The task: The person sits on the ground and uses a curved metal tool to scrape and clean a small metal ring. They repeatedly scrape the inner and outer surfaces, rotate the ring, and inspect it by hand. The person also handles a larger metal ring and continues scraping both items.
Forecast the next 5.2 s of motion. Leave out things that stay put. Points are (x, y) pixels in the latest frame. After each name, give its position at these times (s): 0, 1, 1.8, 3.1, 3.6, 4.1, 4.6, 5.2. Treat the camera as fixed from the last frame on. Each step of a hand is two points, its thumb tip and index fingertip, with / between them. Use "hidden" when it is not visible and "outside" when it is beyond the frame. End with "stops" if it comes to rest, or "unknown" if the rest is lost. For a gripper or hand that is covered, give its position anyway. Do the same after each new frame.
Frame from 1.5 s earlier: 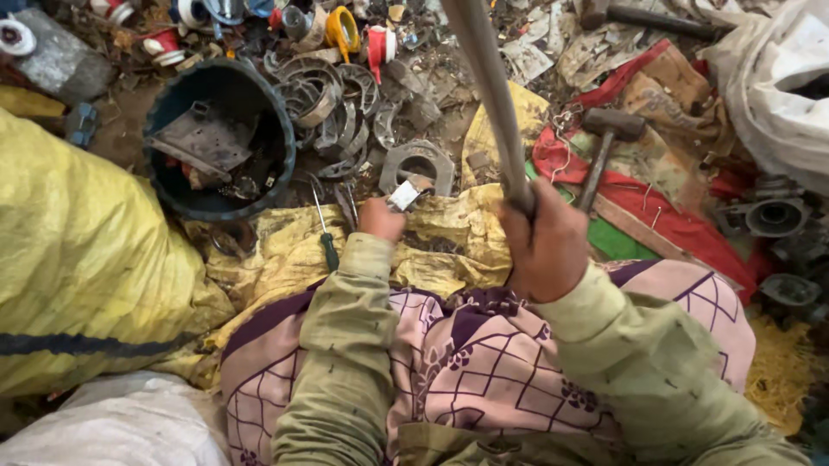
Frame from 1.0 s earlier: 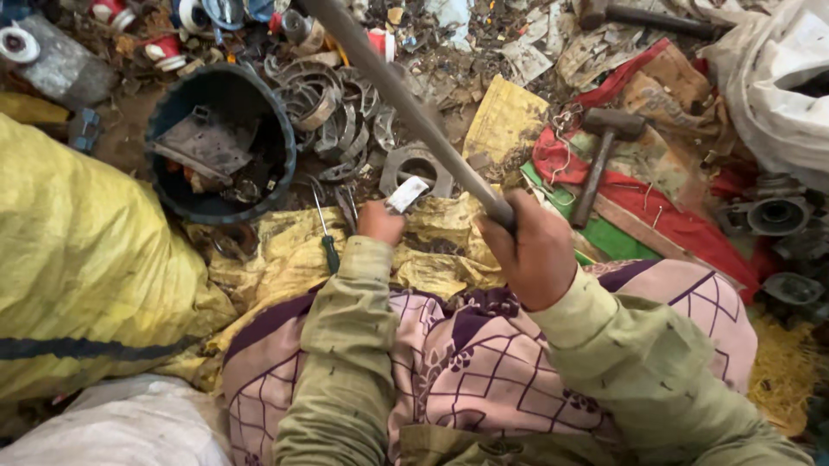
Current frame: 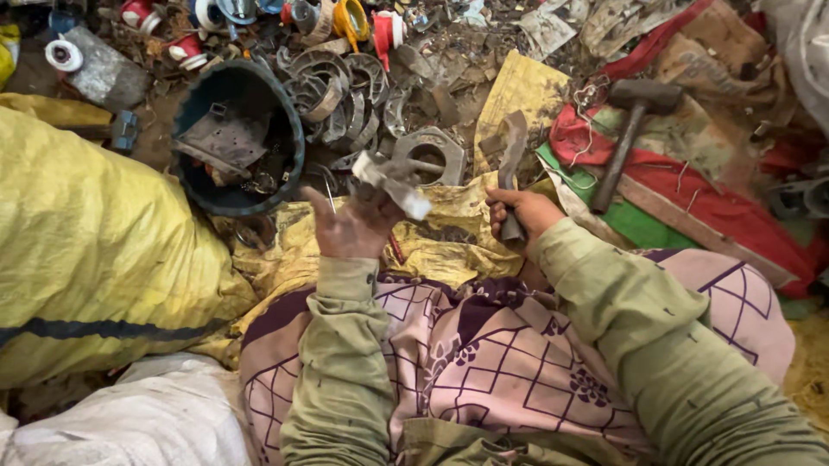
grey metal brake-shoe ring: (390, 185) (377, 207) (378, 192) (387, 189) (392, 184) (381, 178) (399, 191) (408, 200)
left hand: (301, 189)/(389, 167) (288, 189)/(361, 165) (310, 190)/(360, 175) (379, 190)/(388, 172) (354, 185)/(381, 163) (364, 187)/(370, 166) (387, 197)/(386, 197) (399, 201)/(391, 191)
right hand: (494, 187)/(497, 198) (490, 192)/(493, 202) (486, 196)/(493, 209) (482, 202)/(484, 211) (482, 203)/(482, 211) (481, 203)/(483, 213) stops

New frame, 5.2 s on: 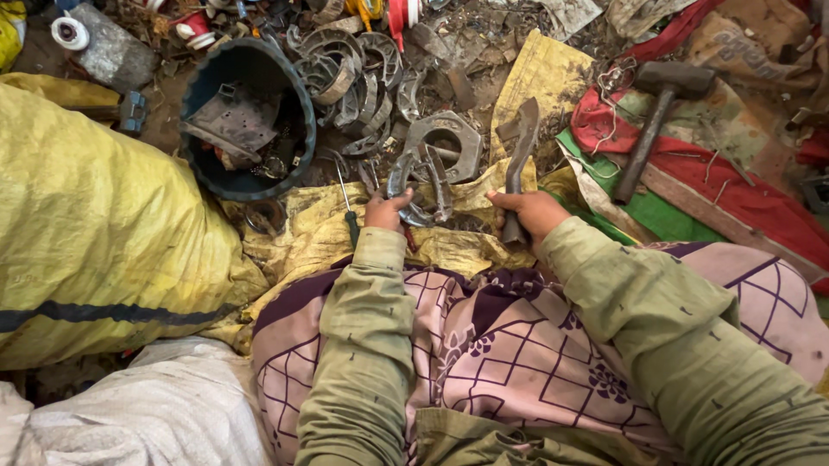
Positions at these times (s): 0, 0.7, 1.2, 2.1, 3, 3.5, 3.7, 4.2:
curved metal bar tool: (514, 168) (514, 169) (514, 169) (512, 169) (520, 238) (525, 275) stops
grey metal brake-shoe ring: (420, 186) (420, 187) (423, 189) (424, 190) (424, 191) (427, 199) (431, 195) (464, 205)
left hand: (410, 188)/(402, 177) (411, 186)/(404, 182) (409, 181)/(403, 180) (408, 182)/(407, 181) (407, 180)/(406, 177) (410, 181)/(411, 177) (411, 179)/(416, 172) (424, 183)/(436, 172)
right hand: (491, 194)/(498, 207) (489, 194)/(499, 208) (489, 196)/(497, 207) (492, 214)/(500, 183) (511, 295)/(514, 289) (527, 147)/(501, 171) (557, 125)/(523, 137) (500, 164)/(483, 180)

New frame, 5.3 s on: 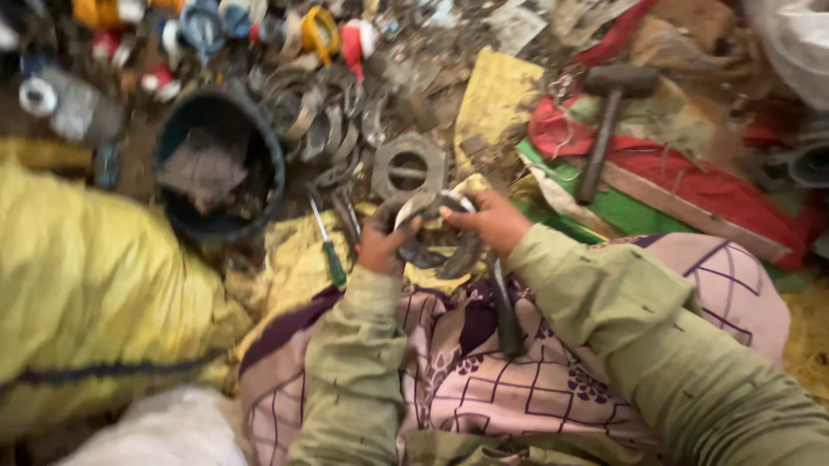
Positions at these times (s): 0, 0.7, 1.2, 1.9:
grey metal brake-shoe ring: (434, 233) (435, 252) (427, 238) (416, 229)
left hand: (418, 223)/(416, 201) (404, 228)/(419, 225) (410, 212)/(415, 202) (404, 207)/(409, 199)
right hand: (444, 214)/(444, 212) (438, 221)/(435, 224) (449, 214)/(459, 188) (442, 253)/(440, 243)

